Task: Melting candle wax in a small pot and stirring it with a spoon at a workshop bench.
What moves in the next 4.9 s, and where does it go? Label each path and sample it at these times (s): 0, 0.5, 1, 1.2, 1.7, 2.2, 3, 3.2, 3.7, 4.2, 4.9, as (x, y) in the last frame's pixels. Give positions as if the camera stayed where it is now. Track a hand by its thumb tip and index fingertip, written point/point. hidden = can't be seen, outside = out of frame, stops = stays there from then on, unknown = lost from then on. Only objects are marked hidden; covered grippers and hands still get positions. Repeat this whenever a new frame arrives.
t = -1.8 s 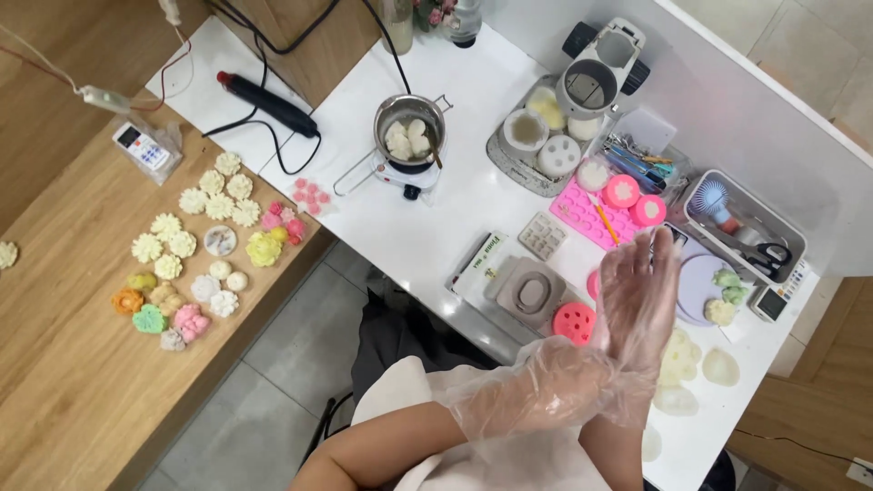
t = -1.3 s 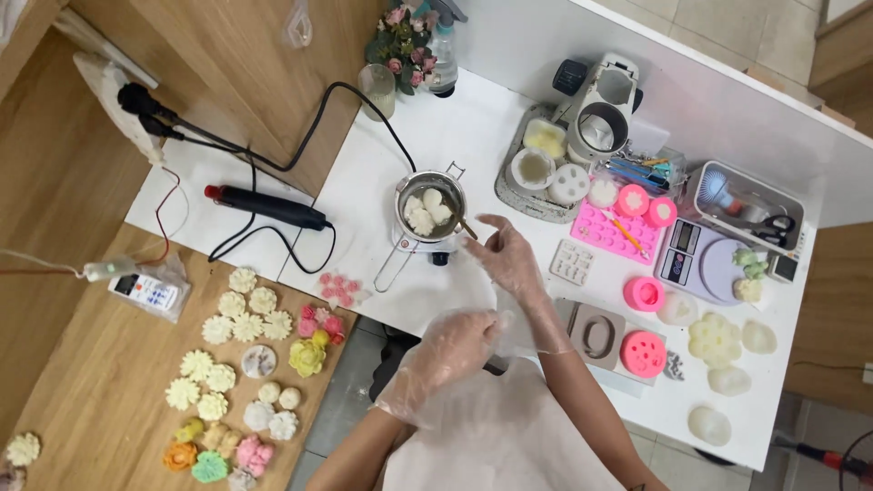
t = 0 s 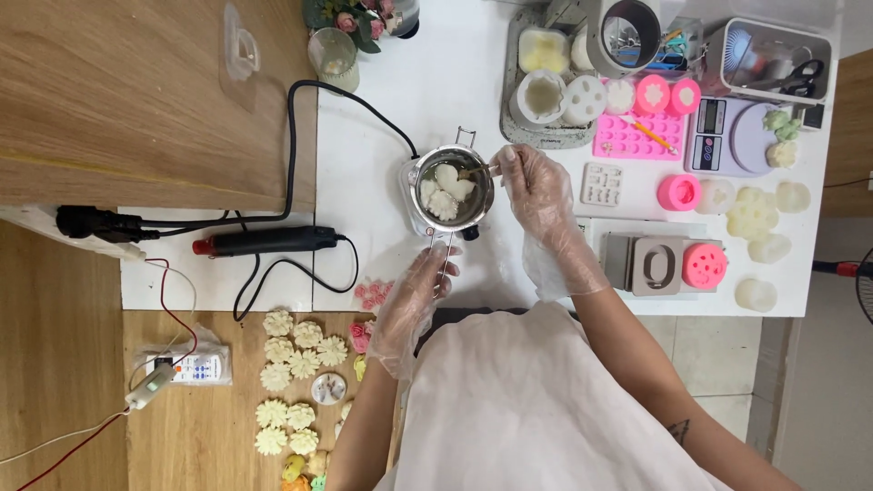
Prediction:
small metal spoon: (479, 169) (471, 193) (480, 195) (478, 200) (468, 207) (465, 204) (467, 213) (473, 216) (480, 217) (496, 198) (486, 179)
right hand: (504, 150)/(499, 163) (479, 204)/(479, 196) (489, 215)/(485, 203) (491, 215)/(486, 202) (478, 225)/(476, 213) (474, 215)/(474, 206) (473, 229)/(471, 216) (488, 244)/(473, 227) (486, 241)/(484, 229) (498, 202)/(501, 210) (484, 188)/(490, 193)

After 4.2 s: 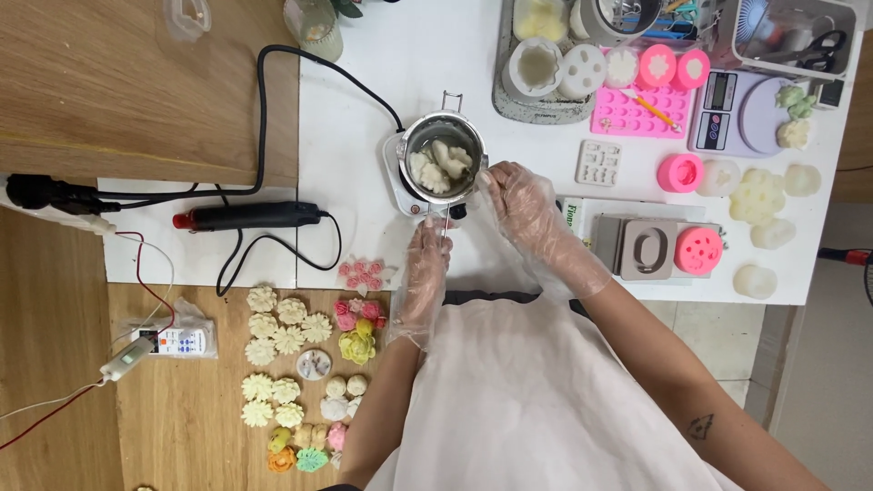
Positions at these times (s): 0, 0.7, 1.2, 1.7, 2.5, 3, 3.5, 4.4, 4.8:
small metal spoon: (476, 173) (463, 151) (466, 142) (471, 155) (448, 156) (432, 146) (426, 141) (465, 140) (450, 149)
left hand: (430, 224)/(451, 230) (435, 229)/(452, 233) (432, 225)/(453, 231) (430, 222)/(453, 231) (441, 221)/(462, 228) (442, 220)/(460, 227) (441, 218)/(463, 226) (440, 235)/(451, 229) (435, 243)/(436, 214)
right hand: (483, 178)/(487, 186) (469, 162)/(476, 167) (479, 132)/(478, 136) (482, 159)/(485, 155) (461, 149)/(459, 145) (426, 122)/(433, 126) (431, 133)/(436, 126) (466, 133)/(471, 139) (461, 144)/(473, 150)

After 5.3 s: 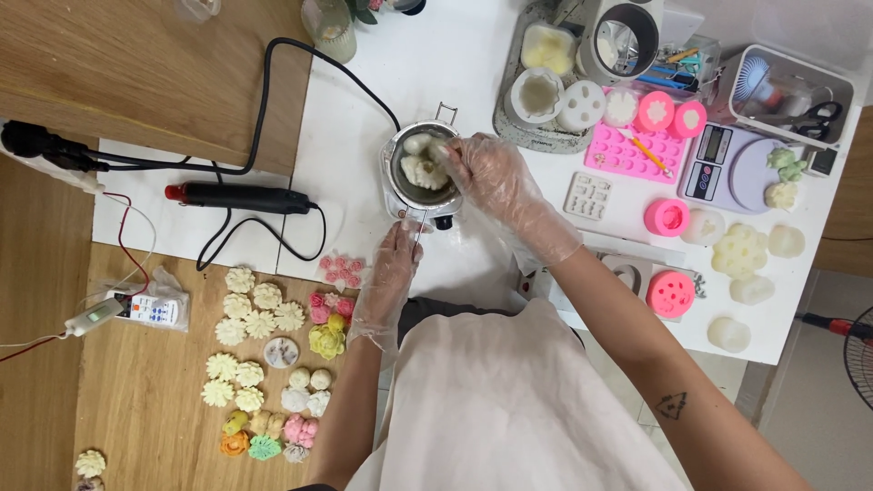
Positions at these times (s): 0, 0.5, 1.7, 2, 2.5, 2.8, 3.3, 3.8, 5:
small metal spoon: (432, 157) (448, 159) (440, 159) (461, 157) (458, 165) (463, 174) (468, 175) (465, 186) (465, 195)
left hand: (411, 231)/(421, 227) (407, 221)/(427, 233) (408, 237)/(418, 233) (423, 252)/(430, 235) (413, 232)/(430, 239) (416, 251)/(419, 225) (415, 225)/(434, 236) (416, 226)/(434, 235) (417, 240)/(427, 239)
right hand: (445, 154)/(459, 162) (462, 144)/(463, 146) (449, 152)/(458, 163) (462, 149)/(471, 157) (467, 167)/(472, 168) (474, 158)/(477, 172) (475, 158)/(483, 176) (476, 171)/(487, 183) (476, 209)/(476, 199)

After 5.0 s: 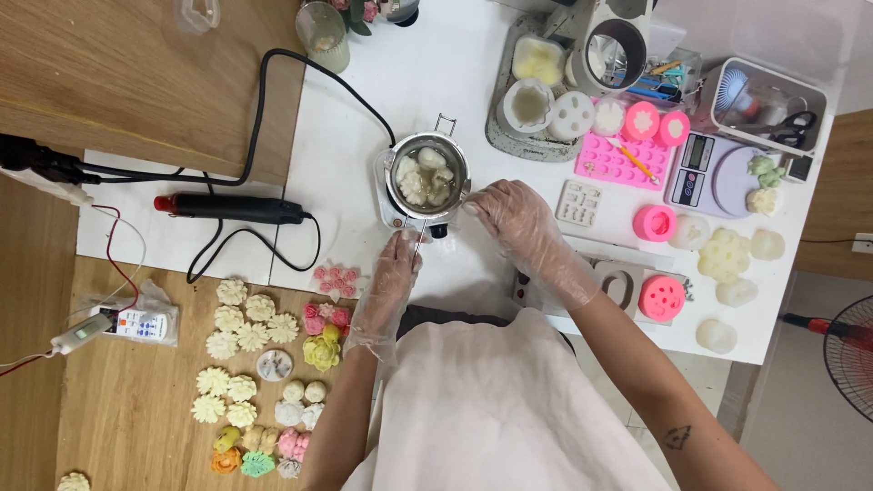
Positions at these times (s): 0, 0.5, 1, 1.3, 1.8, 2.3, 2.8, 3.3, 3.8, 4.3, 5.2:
small metal spoon: (461, 199) (447, 178) (454, 174) (456, 177) (455, 170) (451, 173) (459, 162) (460, 165) (458, 168) (457, 165) (449, 172)
right hand: (473, 212)/(472, 203) (459, 180)/(474, 194) (469, 171)/(477, 186) (471, 167)/(475, 187) (466, 167)/(472, 173) (461, 157)/(469, 175) (475, 162)/(475, 163) (468, 159)/(471, 176) (465, 154)/(473, 173) (470, 161)/(474, 166) (454, 164)/(449, 176)

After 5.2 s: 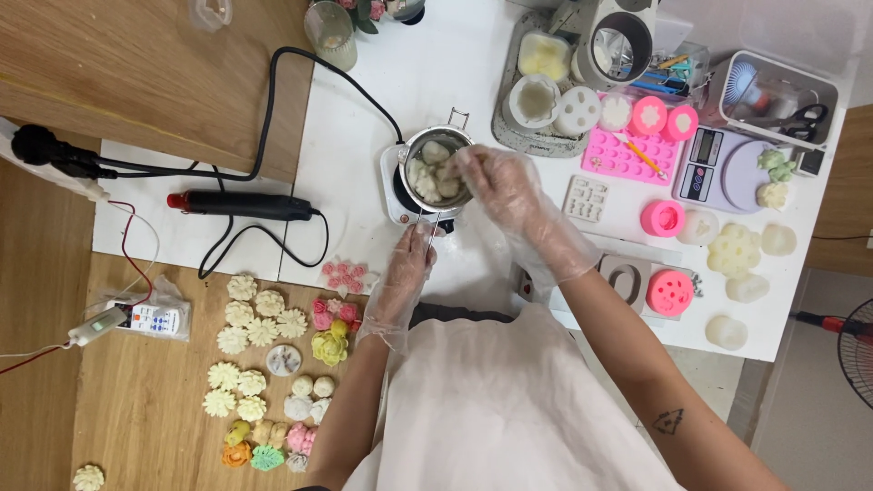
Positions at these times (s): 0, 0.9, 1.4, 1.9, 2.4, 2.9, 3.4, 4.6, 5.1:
small metal spoon: (453, 166) (469, 168) (468, 157) (444, 165) (455, 173) (456, 167) (447, 168) (461, 176) (461, 173)
left hand: (425, 230)/(441, 240) (432, 247)/(440, 240) (415, 250)/(421, 232) (413, 233)/(424, 234) (410, 230)/(424, 235) (404, 230)/(421, 237) (411, 238)/(415, 238) (401, 249)/(400, 229) (406, 250)/(399, 233)
right hand: (458, 157)/(453, 171) (479, 158)/(477, 162) (478, 156)/(476, 163) (457, 170)/(456, 171) (459, 161)/(461, 174) (461, 159)/(472, 171) (453, 160)/(459, 175) (466, 155)/(470, 173) (470, 147)/(477, 166)

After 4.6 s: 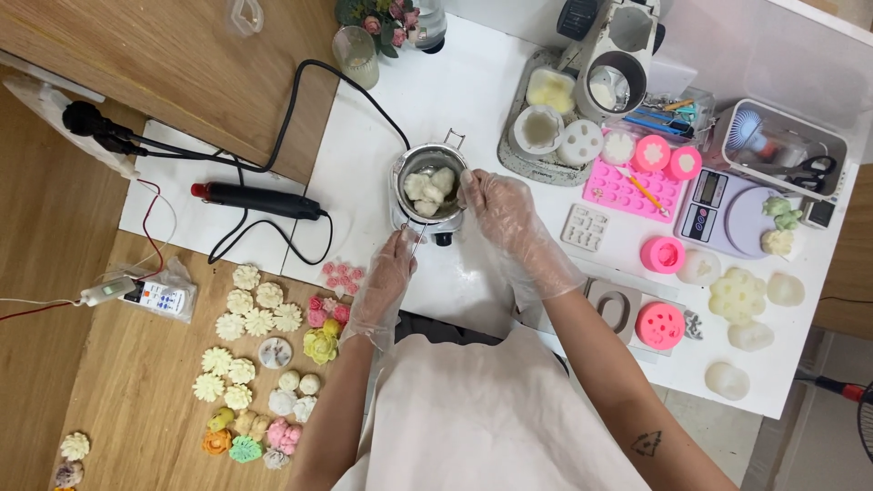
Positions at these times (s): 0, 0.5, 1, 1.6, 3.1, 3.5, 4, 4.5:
small metal spoon: (460, 191) (461, 189) (456, 184) (437, 175) (438, 187) (437, 186) (434, 188) (440, 176)
left hand: (403, 261)/(404, 242) (408, 262)/(403, 246) (410, 262)/(403, 236) (415, 261)/(422, 243) (409, 238)/(427, 254) (410, 239)/(427, 254) (412, 254)/(422, 246) (406, 266)/(411, 261)
right hand: (465, 171)/(469, 189) (471, 165)/(477, 184) (458, 162)/(468, 187) (444, 165)/(444, 187) (445, 185)/(453, 190) (441, 186)/(449, 193) (442, 187)/(451, 193) (446, 179)/(457, 191)

